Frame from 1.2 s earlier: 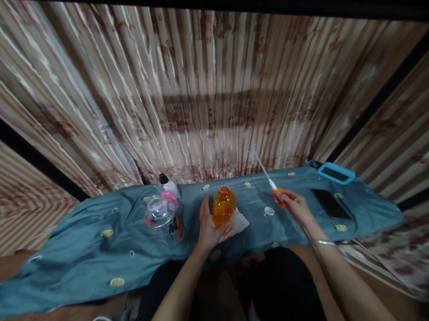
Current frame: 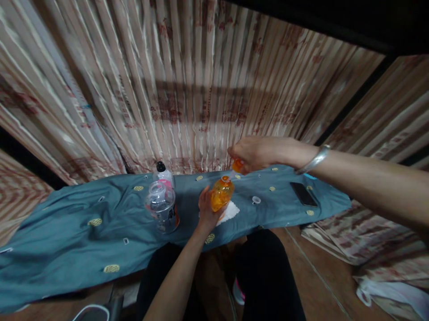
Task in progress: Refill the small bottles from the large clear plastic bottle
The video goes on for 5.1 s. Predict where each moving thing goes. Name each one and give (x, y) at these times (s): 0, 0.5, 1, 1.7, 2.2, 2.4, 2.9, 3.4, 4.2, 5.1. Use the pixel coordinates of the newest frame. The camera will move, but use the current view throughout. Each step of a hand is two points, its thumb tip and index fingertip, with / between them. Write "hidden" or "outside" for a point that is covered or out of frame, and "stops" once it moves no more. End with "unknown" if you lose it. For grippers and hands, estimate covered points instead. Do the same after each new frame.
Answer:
orange pump head with tube: (239, 165) (232, 171) (226, 177) (230, 172) stops

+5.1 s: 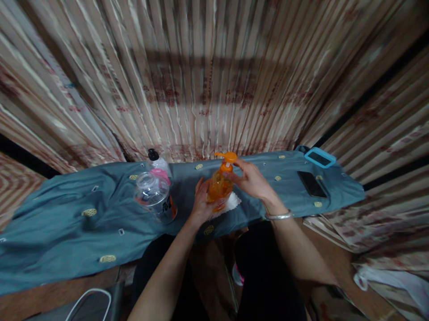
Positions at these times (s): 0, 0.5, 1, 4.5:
white wiping cloth: (231, 202) (231, 202) (231, 202) (212, 170)

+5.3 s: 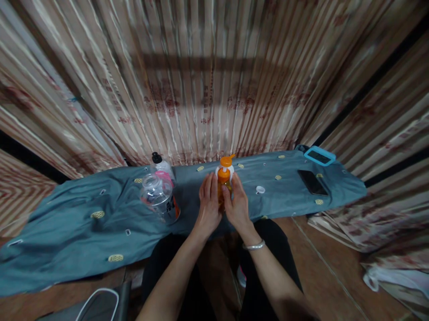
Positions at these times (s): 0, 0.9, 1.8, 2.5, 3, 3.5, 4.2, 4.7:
orange pump head with tube: (225, 167) (226, 166) (230, 163) (227, 163) (233, 165) stops
white wiping cloth: (231, 173) (239, 176) (217, 171) (217, 170) (221, 170) (229, 183) (231, 186) (227, 176)
left hand: (221, 198)/(217, 176) (228, 201)/(208, 179) (229, 202)/(214, 180) (231, 208)/(215, 187) (238, 204)/(223, 178) (236, 199)/(222, 179) (234, 203)/(222, 178) (237, 204)/(224, 180)
right hand: (221, 186)/(227, 172) (235, 177)/(235, 171) (215, 170)/(219, 166) (215, 171)/(217, 166) (221, 173)/(222, 167) (223, 178)/(228, 168) (227, 174)/(226, 170) (219, 170)/(220, 165)

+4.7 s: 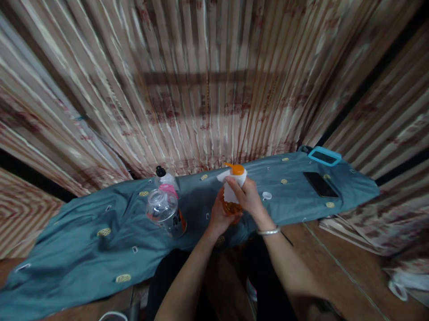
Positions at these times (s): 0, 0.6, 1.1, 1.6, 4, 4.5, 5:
orange translucent bottle: (231, 200) (232, 191) (234, 197) (231, 197) (205, 198) (209, 199) (204, 200)
orange pump head with tube: (237, 170) (236, 171) (237, 174) (233, 172) (204, 169) (213, 174) (204, 172)
white wiping cloth: (232, 185) (240, 198) (248, 192) (247, 201) (218, 235) (233, 217) (236, 213)
left hand: (244, 213)/(229, 189) (244, 214)/(229, 187) (241, 215)/(227, 188) (239, 213)/(222, 190) (216, 208)/(200, 196) (217, 210)/(201, 196) (220, 219)/(191, 195)
right hand: (223, 180)/(223, 175) (236, 191)/(236, 185) (229, 173)/(227, 170) (230, 181)/(228, 178) (213, 216)/(208, 214) (230, 206)/(232, 198) (204, 209)/(203, 203)

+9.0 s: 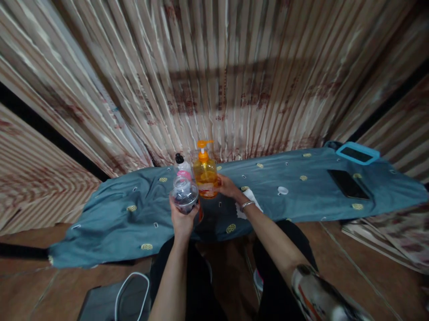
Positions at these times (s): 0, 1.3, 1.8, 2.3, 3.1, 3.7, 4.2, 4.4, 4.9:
orange translucent bottle: (206, 177) hidden (269, 154) (270, 153) (273, 151) stops
orange pump head with tube: (203, 149) hidden (279, 130) stops
white wiping cloth: (249, 201) (249, 201) (249, 201) (249, 201) (249, 201) (250, 206) (252, 191) (239, 204) (247, 207)
pink-labelled bottle with black pump: (184, 170) (184, 170) (184, 170) (184, 170) (188, 171) (247, 177) (276, 160) (264, 168) (235, 189)
left hand: (199, 203)/(176, 192) (199, 201)/(179, 193) (199, 201)/(179, 193) (199, 201)/(176, 191) (194, 204)/(163, 195) (241, 206)/(237, 196) (242, 184)/(240, 182) (230, 197)/(222, 187) (247, 203)/(228, 181)

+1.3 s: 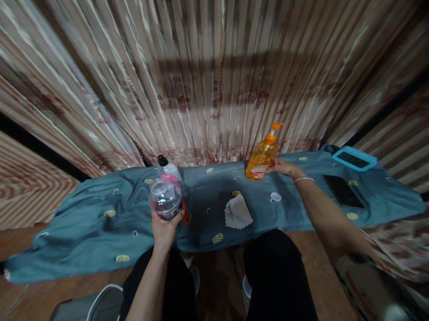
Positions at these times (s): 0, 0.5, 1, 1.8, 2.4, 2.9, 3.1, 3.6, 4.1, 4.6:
white wiping cloth: (238, 212) (238, 212) (238, 212) (238, 212) (240, 215) (242, 199) (228, 211) (236, 217) stops
pink-labelled bottle with black pump: (170, 174) (170, 174) (170, 174) (174, 174) (237, 183) (269, 168) (256, 176) (224, 196) (224, 197) (227, 200)
left hand: (184, 209)/(162, 199) (184, 208)/(163, 198) (184, 208)/(159, 196) (178, 213)/(143, 202) (231, 214)/(227, 203) (233, 190)/(230, 187) (220, 203)/(212, 192) (236, 212)/(217, 186) (233, 208)/(224, 186) (235, 213)/(225, 187)

